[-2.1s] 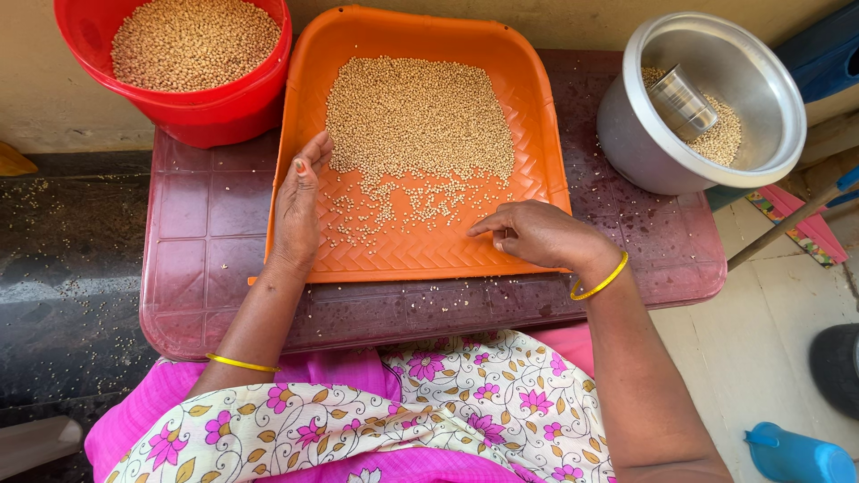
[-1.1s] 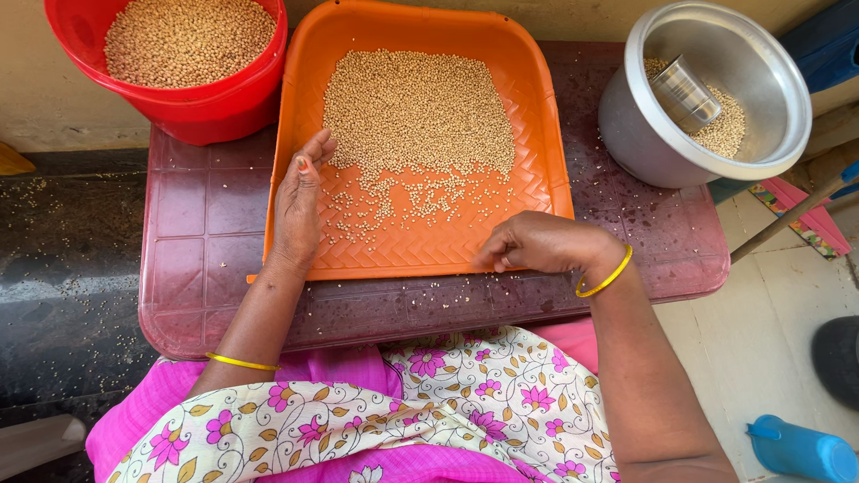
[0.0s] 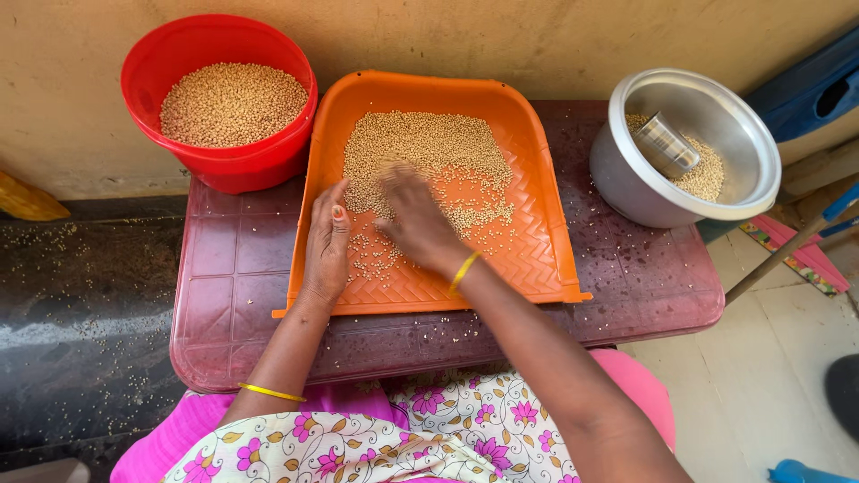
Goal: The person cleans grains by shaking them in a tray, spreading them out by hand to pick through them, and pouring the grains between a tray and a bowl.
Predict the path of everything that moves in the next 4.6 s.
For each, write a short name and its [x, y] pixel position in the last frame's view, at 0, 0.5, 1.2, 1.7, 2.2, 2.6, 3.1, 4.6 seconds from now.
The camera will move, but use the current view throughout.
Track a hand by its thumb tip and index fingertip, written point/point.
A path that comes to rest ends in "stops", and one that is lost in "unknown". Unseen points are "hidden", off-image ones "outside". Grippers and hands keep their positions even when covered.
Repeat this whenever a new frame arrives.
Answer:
orange plastic winnowing tray: [429, 196] [429, 196] [429, 197] [468, 209] [465, 212] stops
left hand: [339, 207]/[344, 178] [337, 209]/[336, 177] [368, 217]/[364, 189] [389, 224]/[392, 195] [373, 229]/[373, 199] [375, 230]/[376, 201] [379, 230]/[379, 200] [388, 235]/[385, 205]
right hand: [373, 223]/[381, 168] [458, 247]/[453, 238] [550, 204]/[568, 174] [585, 227]/[589, 209] [466, 247]/[451, 233] [455, 253]/[440, 229] [557, 217]/[550, 197] [501, 255]/[501, 255]

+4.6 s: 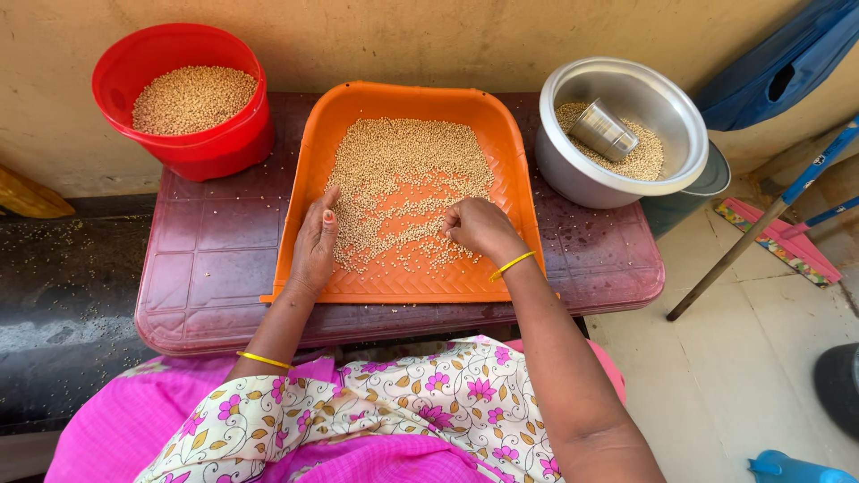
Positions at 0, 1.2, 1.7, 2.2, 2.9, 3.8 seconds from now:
left hand: [330, 211]/[335, 187] [341, 201]/[330, 175] [453, 214]/[447, 179] [401, 266]/[393, 232] [474, 275]/[473, 240] [369, 237]/[355, 200]
right hand: [449, 234]/[450, 234] [534, 179]/[535, 173] [501, 180]/[503, 172] [490, 185]/[491, 178] [479, 187]/[480, 179] [414, 188]/[436, 147]

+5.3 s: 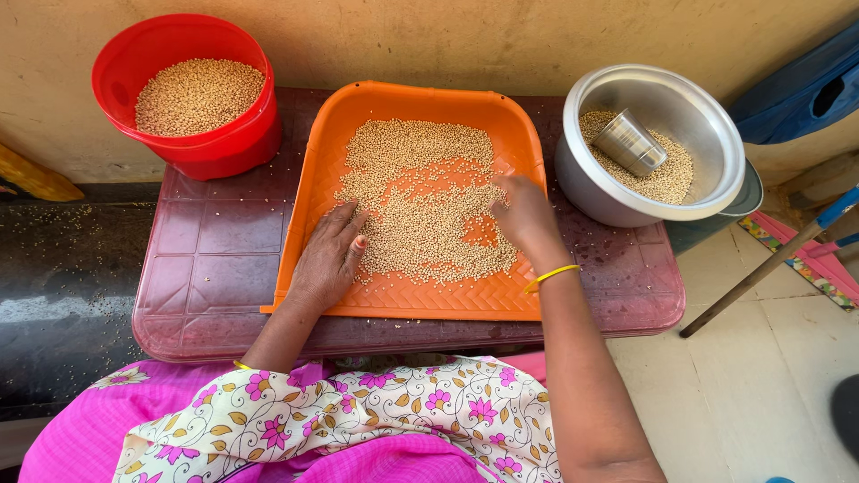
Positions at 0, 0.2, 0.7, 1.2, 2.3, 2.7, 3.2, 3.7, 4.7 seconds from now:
left hand: [368, 237]/[364, 210] [367, 237]/[358, 204] [362, 232]/[349, 193] [362, 233]/[353, 197] [358, 228]/[349, 191] [354, 223]/[346, 191] [411, 153]/[395, 128] [459, 261]/[452, 238] [376, 232]/[364, 189]
right hand: [495, 205]/[497, 182] [447, 241]/[458, 202] [385, 263]/[365, 254] [506, 212]/[488, 199] [405, 283]/[385, 273] [501, 220]/[484, 204] [503, 198]/[501, 182] [504, 195]/[500, 178] [494, 195]/[490, 180]

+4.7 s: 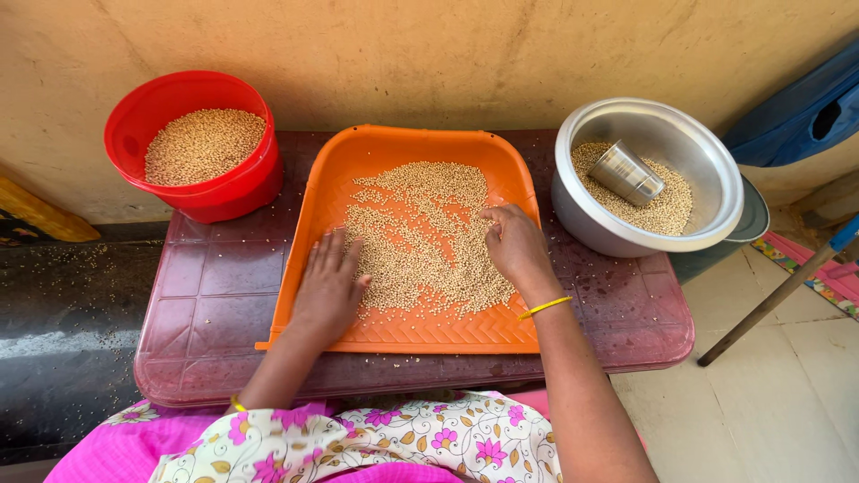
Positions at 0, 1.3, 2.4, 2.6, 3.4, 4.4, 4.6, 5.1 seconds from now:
left hand: [372, 272]/[359, 230] [372, 284]/[357, 241] [365, 279]/[334, 230] [366, 282]/[347, 234] [367, 286]/[348, 243] [365, 282]/[355, 251] [362, 280]/[346, 241] [350, 270]/[333, 230]
right hand: [488, 231]/[483, 216] [460, 272]/[446, 268] [368, 230]/[354, 222] [412, 274]/[412, 273] [376, 193]/[343, 174] [449, 217]/[458, 185] [400, 216]/[417, 181] [391, 275]/[365, 257]

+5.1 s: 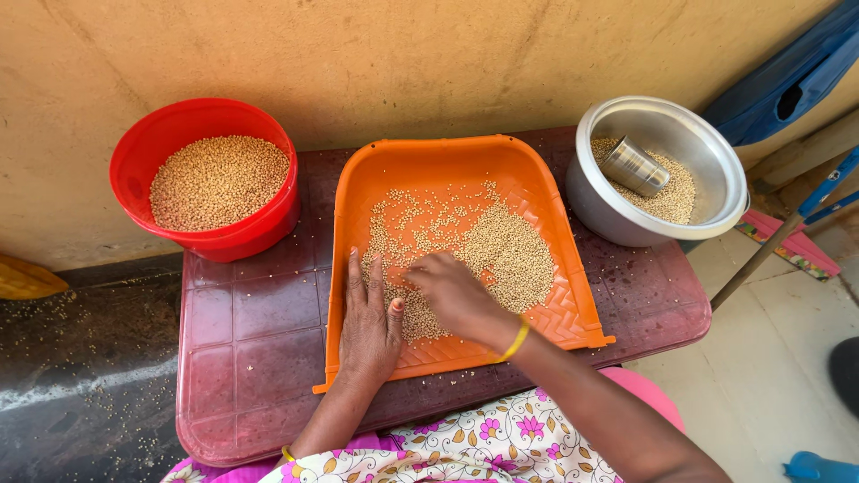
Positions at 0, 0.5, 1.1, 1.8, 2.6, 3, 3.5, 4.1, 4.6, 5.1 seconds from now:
left hand: [402, 294]/[375, 253] [405, 299]/[384, 260] [407, 298]/[385, 262] [406, 300]/[384, 264] [407, 300]/[387, 262] [407, 301]/[386, 262] [406, 301]/[387, 262] [407, 302]/[385, 263] [389, 294]/[371, 257] [253, 223]/[233, 163]
right hand: [436, 293]/[406, 277] [461, 222]/[461, 222] [454, 216]/[457, 214] [461, 152]/[443, 143] [418, 200]/[422, 200] [412, 197]/[414, 197] [416, 200]/[416, 202] [454, 135]/[447, 127] [568, 219]/[568, 205] [565, 217]/[564, 210]

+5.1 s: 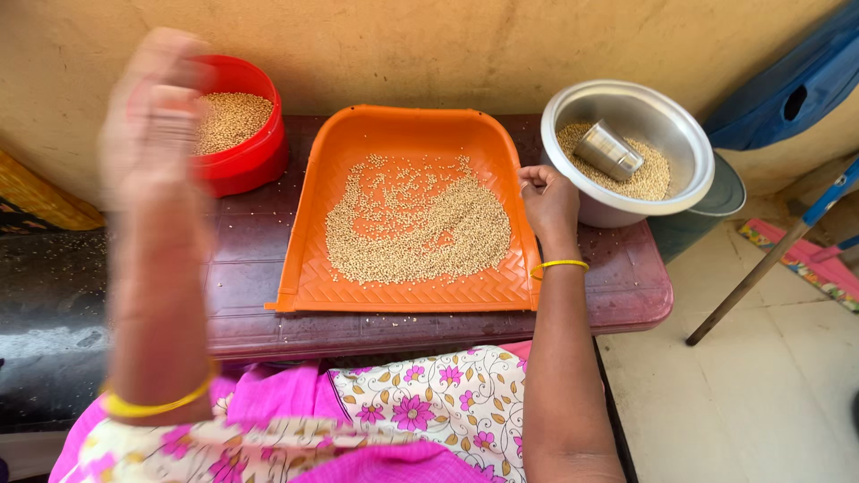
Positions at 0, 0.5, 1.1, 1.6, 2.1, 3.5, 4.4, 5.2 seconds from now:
left hand: [181, 100]/[181, 64] [492, 234]/[489, 221] [374, 170]/[368, 149] [441, 234]/[447, 223] [444, 265]/[445, 222] [334, 243]/[336, 267] [314, 208]/[323, 196] [358, 237]/[366, 219]
right hand: [522, 181]/[523, 176] [519, 185]/[518, 180] [513, 183]/[512, 177] [511, 182]/[511, 173] [509, 182]/[508, 176] [410, 260]/[399, 251] [498, 204]/[485, 185] [485, 224]/[474, 218]

